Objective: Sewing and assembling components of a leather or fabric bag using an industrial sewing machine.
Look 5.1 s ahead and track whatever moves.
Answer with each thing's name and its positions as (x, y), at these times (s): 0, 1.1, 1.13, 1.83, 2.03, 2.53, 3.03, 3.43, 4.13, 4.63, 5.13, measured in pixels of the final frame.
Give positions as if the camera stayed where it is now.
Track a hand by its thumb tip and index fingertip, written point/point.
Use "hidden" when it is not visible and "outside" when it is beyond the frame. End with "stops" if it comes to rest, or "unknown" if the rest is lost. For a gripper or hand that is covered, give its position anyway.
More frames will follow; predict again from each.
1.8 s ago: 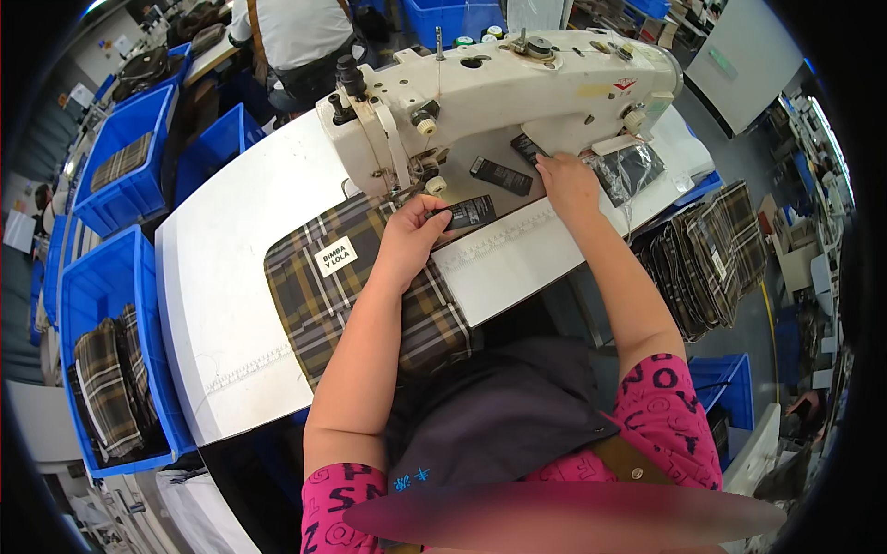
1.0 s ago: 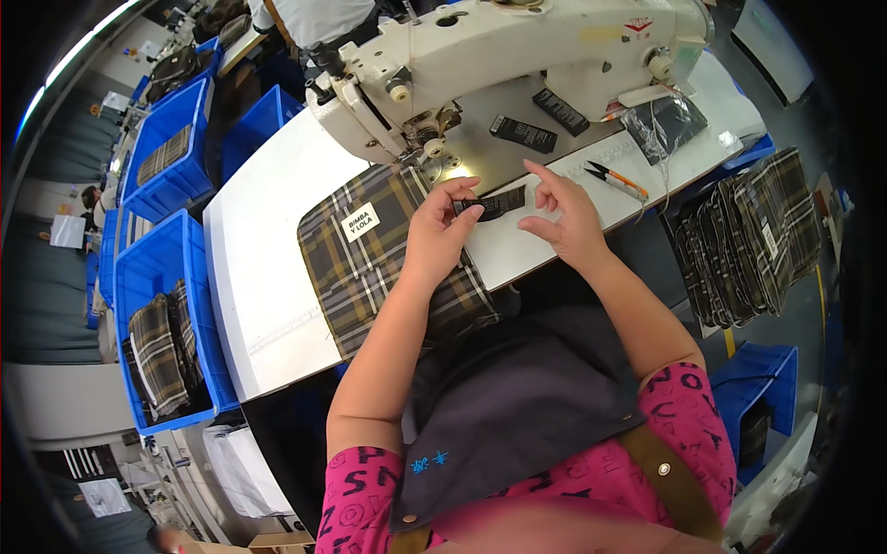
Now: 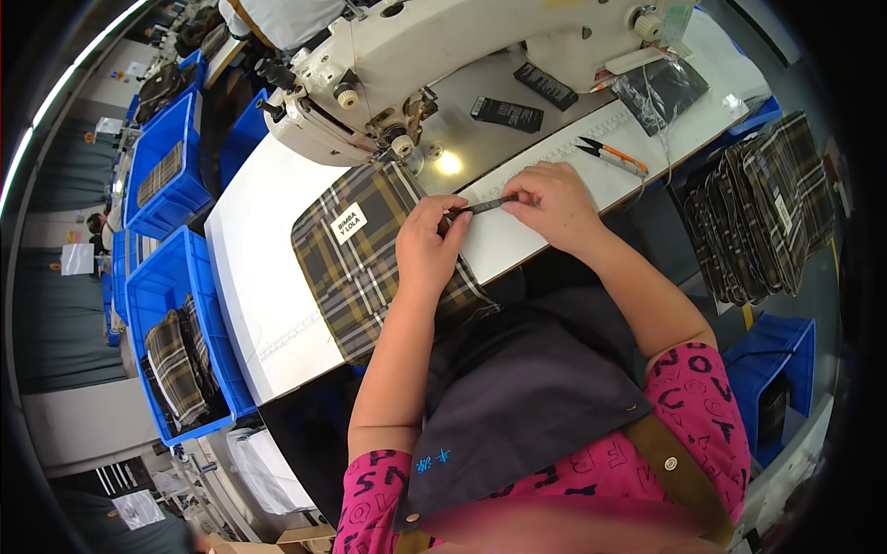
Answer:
small black printed label: (484, 206) (402, 179) (400, 178) (410, 192) (412, 191) (410, 190) (413, 194) (412, 190) (412, 180) stops
left hand: (466, 218)/(459, 206) (394, 184)/(390, 188) (392, 179)/(387, 184) (397, 186)/(394, 190) (397, 186)/(395, 189) (399, 187)/(395, 191) (407, 203)/(403, 182) (408, 203)/(406, 178) (406, 195)/(405, 176) (407, 192)/(409, 174) (404, 200)/(410, 182)
right hand: (508, 209)/(513, 201) (464, 235)/(450, 210) (457, 238)/(440, 210) (457, 265)/(429, 225) (456, 265)/(426, 220) (461, 263)/(427, 193) (460, 259)/(430, 192) (461, 254)/(428, 187) (452, 225)/(429, 177) (437, 109)/(452, 140) (457, 184)/(428, 179)

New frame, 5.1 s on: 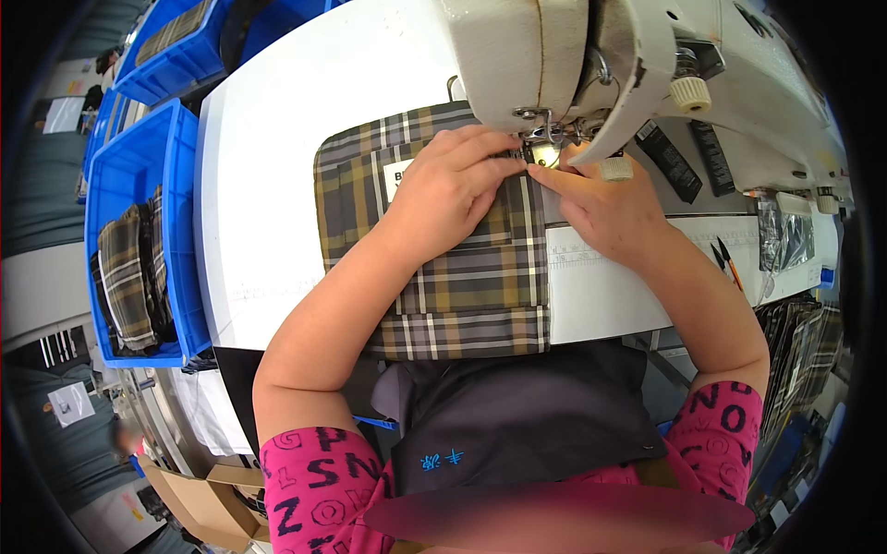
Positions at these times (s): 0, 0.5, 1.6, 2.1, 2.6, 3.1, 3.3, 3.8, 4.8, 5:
small black printed label: (524, 157) (527, 154) (445, 103) (364, 139) (347, 147) (661, 260) (800, 379) (792, 319) stops
plaid bag panel with white logo patch: (443, 247) (439, 243) (450, 233) (399, 265) (392, 257) (743, 383) (799, 453) (802, 361) (806, 353) (806, 353)
left hand: (496, 182)/(515, 164) (483, 166)/(509, 155) (423, 80)/(418, 67) (347, 137)/(337, 130) (312, 163)/(312, 164) (620, 339)/(623, 300) (751, 408)/(744, 386) (755, 374)/(768, 347) (744, 380)/(767, 356) (725, 393)/(753, 364)
right hand: (565, 193)/(537, 170) (568, 199)/(538, 170) (567, 361)/(576, 351) (481, 355)/(486, 320) (511, 341)/(512, 317) (812, 389)/(829, 358) unknown

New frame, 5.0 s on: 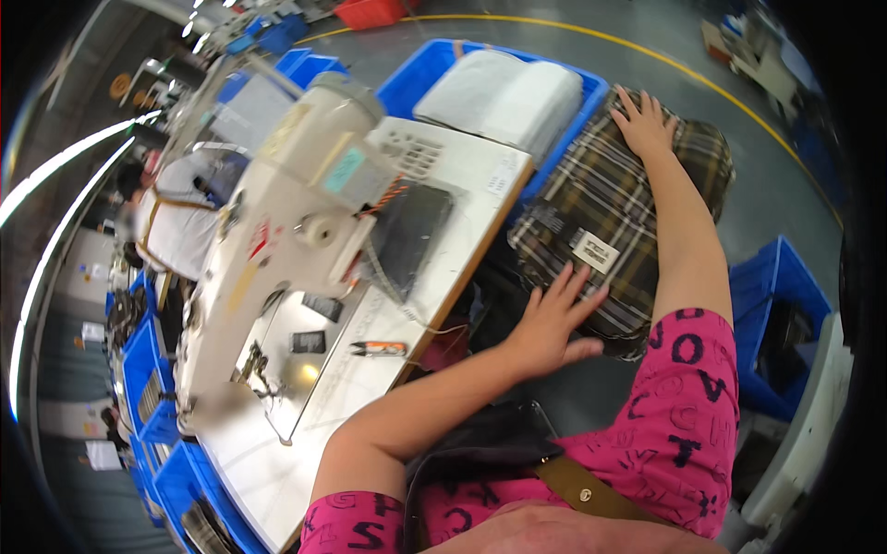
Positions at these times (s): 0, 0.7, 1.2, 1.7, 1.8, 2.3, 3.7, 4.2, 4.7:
plaid bag panel with white strip: (205, 529) (205, 529) outside (210, 543) (209, 544) outside (243, 547) outside outside
left hand: (592, 352)/(597, 291) (296, 462)/(293, 453) (214, 534)/(211, 536) outside outside (193, 528)/(190, 526) (213, 507)/(203, 504) (275, 509)/(257, 503) outside
right hand: (611, 109)/(618, 86) (353, 394)/(326, 395) (329, 451)/(321, 447) (330, 446)/(321, 441) (329, 445)/(319, 441) (285, 482)/(259, 484) (308, 435)/(304, 421) (320, 471)/(296, 463) (319, 455)/(295, 444)

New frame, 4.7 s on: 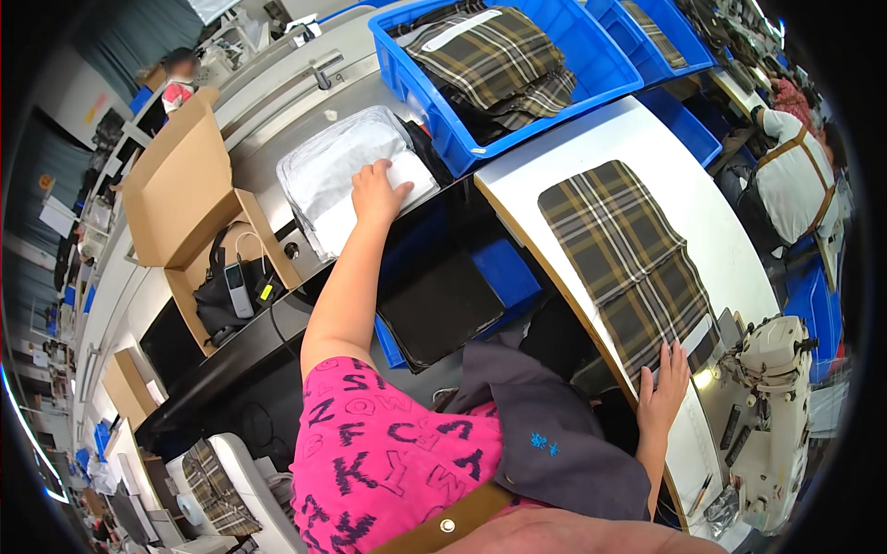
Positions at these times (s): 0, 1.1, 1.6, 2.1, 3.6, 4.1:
dark zippered lining panel with white backing: (353, 180) (679, 320) (663, 331) (690, 304) (668, 323) (674, 326)
left hand: (403, 182)/(386, 162) (687, 190)/(701, 208) (602, 388)/(658, 359) (615, 205)/(611, 203) (695, 331)/(699, 331) (694, 325)/(695, 326)
right hand: (648, 370)/(666, 344) (696, 353)/(684, 330) (669, 359)/(666, 344) (667, 368)/(676, 344) (635, 396)/(653, 380) (648, 390)/(657, 381)

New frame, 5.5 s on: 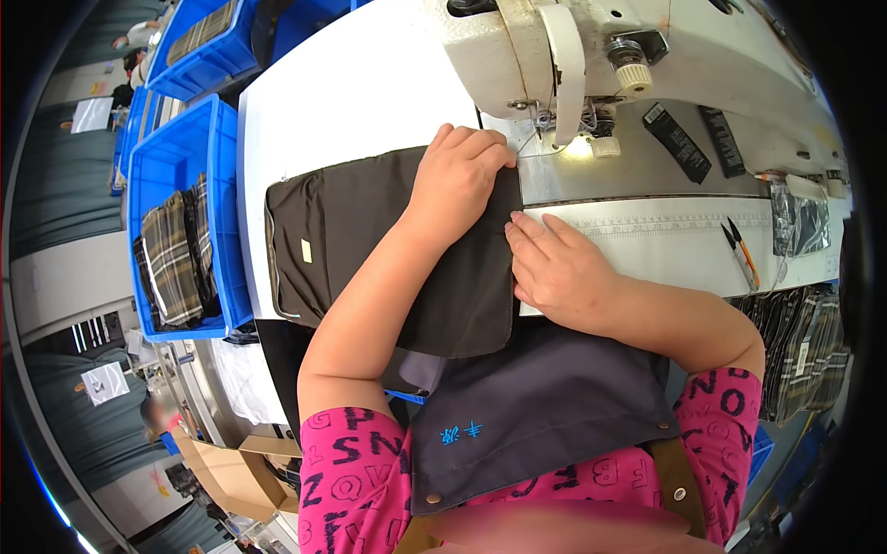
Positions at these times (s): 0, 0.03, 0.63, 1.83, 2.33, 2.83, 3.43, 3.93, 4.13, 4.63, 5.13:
dark zippered lining panel with white backing: (395, 249) (396, 249) (410, 228) (421, 210) (424, 217) (416, 210) (410, 186) (404, 151) (399, 140) (395, 124) (390, 135)
left hand: (493, 163)/(501, 156) (493, 169)/(502, 161) (522, 161)/(532, 135) (519, 296)/(537, 269) (519, 288)/(524, 287) (524, 282)/(541, 256) (525, 250)/(543, 210) (522, 201)/(538, 160) (523, 181)/(528, 140) (504, 166)/(527, 151) (503, 169)/(532, 151)
right hand: (523, 281)/(521, 249) (523, 281)/(522, 248) (554, 256)/(552, 219) (552, 312)/(544, 296) (548, 311)/(537, 299) (565, 310)/(548, 284) (578, 279)/(553, 255) (579, 230)/(555, 204) (578, 208)/(551, 183) (575, 182)/(549, 155) (575, 182)/(550, 152)

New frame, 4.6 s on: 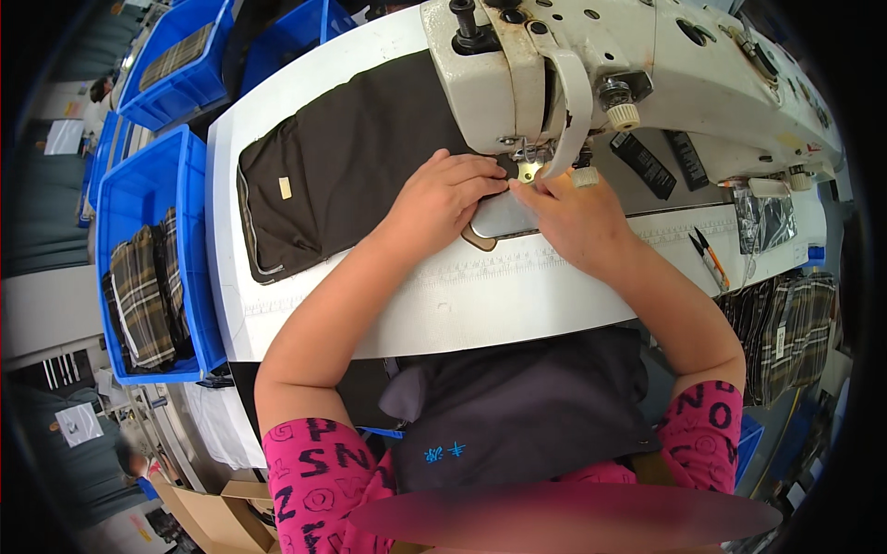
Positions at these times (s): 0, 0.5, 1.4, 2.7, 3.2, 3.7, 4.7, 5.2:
dark zippered lining panel with white backing: (367, 159) (363, 170) (408, 265) (421, 271) (428, 278) (434, 271) (438, 245) (433, 230)
left hand: (476, 198)/(499, 182) (475, 201)/(503, 181) (508, 216)/(515, 180) (331, 252)/(310, 216) (455, 273)/(467, 240) (502, 296)/(519, 262) (496, 208)/(502, 176) (487, 176)/(480, 149)
right hand: (545, 209)/(520, 184) (545, 209)/(521, 182) (544, 201)/(526, 182) (488, 353)/(509, 363) (490, 354)/(520, 366) (512, 364)/(538, 365) (525, 361)/(546, 365) (540, 347)/(533, 330)

